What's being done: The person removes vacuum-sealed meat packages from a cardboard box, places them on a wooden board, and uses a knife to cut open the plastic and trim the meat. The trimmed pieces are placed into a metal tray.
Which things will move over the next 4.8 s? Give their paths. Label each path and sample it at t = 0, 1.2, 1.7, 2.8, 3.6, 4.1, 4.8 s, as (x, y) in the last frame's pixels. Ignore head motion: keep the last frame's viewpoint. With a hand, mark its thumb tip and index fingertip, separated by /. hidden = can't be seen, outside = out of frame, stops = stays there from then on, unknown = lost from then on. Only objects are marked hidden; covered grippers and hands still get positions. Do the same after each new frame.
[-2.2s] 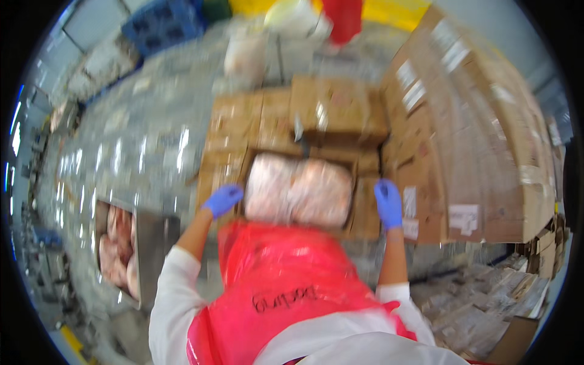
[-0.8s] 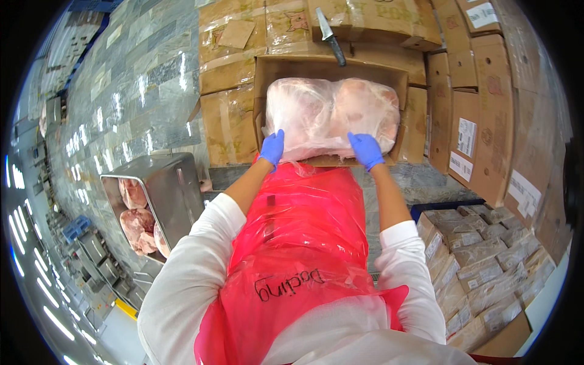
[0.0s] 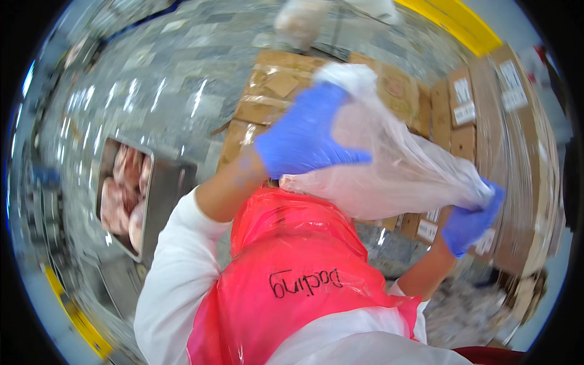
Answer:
white plastic liner sheet: (388, 164) (226, 149) (217, 312) hidden hidden hidden hidden
left hand: (361, 148)/(354, 112) (218, 152)/(233, 144) (218, 323)/(218, 321) (239, 242)/(239, 236) (250, 304)/(253, 299) (293, 175)/(296, 168) (322, 143)/(325, 138)
right hand: (488, 194)/(475, 187) (237, 139)/(229, 139) (218, 250)/(211, 249) (282, 223)/(284, 216) (357, 210)/(355, 214) (357, 264)/(355, 266) (311, 271)/(309, 272)

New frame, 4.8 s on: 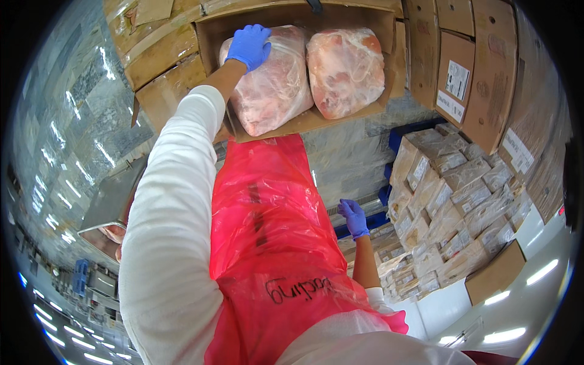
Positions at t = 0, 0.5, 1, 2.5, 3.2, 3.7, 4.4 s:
left hand: (268, 43)/(268, 33) (268, 41)/(268, 34) (271, 56)/(273, 44) (282, 123)/(285, 118) (226, 187)/(221, 180) (251, 191)/(246, 186) (248, 206)/(242, 201)
right hand: (342, 203)/(340, 200) (337, 198)/(336, 193) (336, 196)/(333, 192) (336, 196)/(334, 193) (368, 93)/(382, 75) (366, 96)/(370, 83) (364, 88)/(374, 79)

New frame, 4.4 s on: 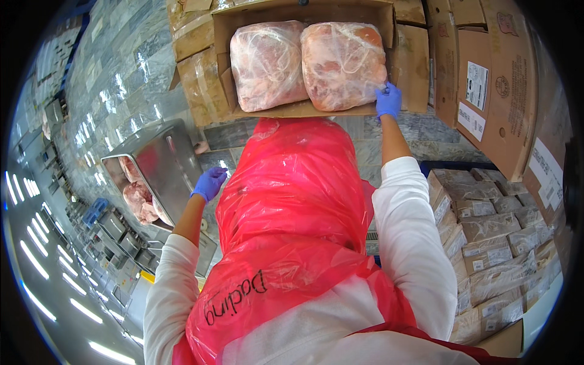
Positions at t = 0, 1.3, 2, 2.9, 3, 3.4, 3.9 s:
large raw pork cut: (343, 66) (343, 66) (338, 59) (333, 58) (353, 57) (340, 37) (357, 81)
clear plastic meat wrap: (347, 69) (345, 69) (351, 76) (348, 53) (356, 6) (367, 34) (361, 88)
left hand: (226, 175)/(225, 171) (233, 167)/(234, 164) (246, 156)/(246, 154) (344, 90)/(344, 79) (335, 40)/(326, 40) (361, 55)/(356, 45) (393, 131)/(394, 129)
right hand: (373, 91)/(386, 83) (371, 94)/(371, 91) (367, 100)/(368, 102) outside/(370, 7) outside (400, 101)/(411, 92) (385, 129)/(385, 124)

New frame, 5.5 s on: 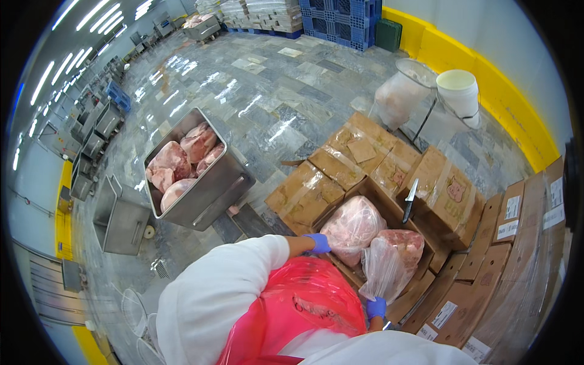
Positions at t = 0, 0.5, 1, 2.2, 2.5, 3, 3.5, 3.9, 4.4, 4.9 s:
left hand: (330, 253)/(323, 250) (328, 246)/(339, 217) (336, 252)/(359, 241) (391, 252)/(416, 250) (407, 249)/(444, 240) (410, 273)/(442, 260) (418, 270)/(429, 261) (392, 281)/(405, 265) (410, 244)/(411, 255) (434, 306)/(445, 296)
right hand: (368, 297)/(371, 300) (358, 236)/(365, 230) (362, 228)/(365, 219) (427, 264)/(440, 256) (413, 259)/(425, 251) (416, 264)/(426, 259) (396, 257)/(405, 252) (381, 264)/(388, 259) (436, 280)/(431, 283) (458, 270)/(453, 276)

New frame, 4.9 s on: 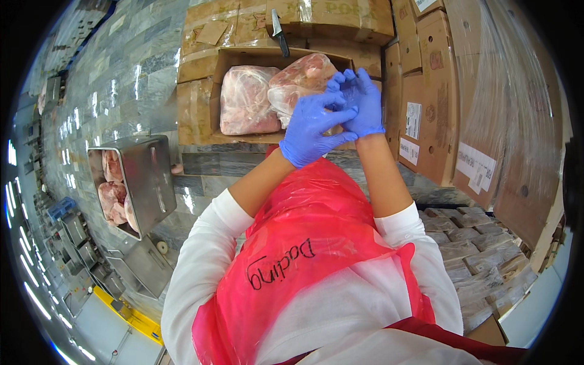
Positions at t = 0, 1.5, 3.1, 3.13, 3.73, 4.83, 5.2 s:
large raw pork cut: (301, 84) (301, 84) (313, 130) (313, 130) (315, 131) (315, 131) (327, 112)
clear plastic meat wrap: (290, 99) (303, 106) (304, 139) (302, 138) (302, 135) (324, 144) (317, 98)
left hand: (351, 131)/(354, 111) (300, 117)/(300, 115) (282, 104)/(282, 103) (277, 101)/(277, 100) (282, 112)/(289, 94) (312, 161)/(319, 154) (300, 98)/(301, 99)
right hand: (362, 68)/(355, 79) (321, 116)/(320, 114) (334, 181)/(334, 181) (337, 182)/(336, 181) (347, 173)/(345, 174) (331, 172)/(330, 170) (346, 78)/(345, 71)

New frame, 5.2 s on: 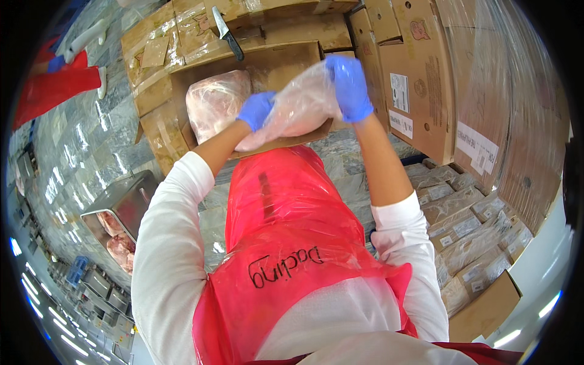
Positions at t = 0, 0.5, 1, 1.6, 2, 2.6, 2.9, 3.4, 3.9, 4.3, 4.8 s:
large raw pork cut: (306, 105) (281, 71) (290, 85) (290, 85) (290, 85) (290, 85) (294, 95) (289, 102) (295, 87) (303, 89) (299, 111)
clear plastic meat wrap: (297, 108) (318, 132) (340, 167) (436, 173) (360, 163) (351, 199) (386, 188) (338, 60) (325, 157) (353, 217) (381, 253)
left hand: (274, 101)/(275, 100) (309, 167)/(308, 143) (299, 145)/(297, 137) (402, 195)/(404, 176) (384, 195)/(377, 174) (292, 138)/(292, 125) (259, 153)/(257, 152) (242, 47)/(232, 47) (271, 160)/(263, 153) (298, 139)/(319, 119) (278, 158)/(277, 155)
right hand: (323, 76)/(321, 67) (370, 158)/(367, 158) (398, 231)/(396, 226) (475, 227)/(484, 214) (378, 184)/(367, 168) (378, 238)/(376, 222) (424, 230)/(432, 217) (457, 49)/(446, 36) (370, 213)/(378, 206) (360, 250)/(368, 249) (405, 300)/(415, 294)

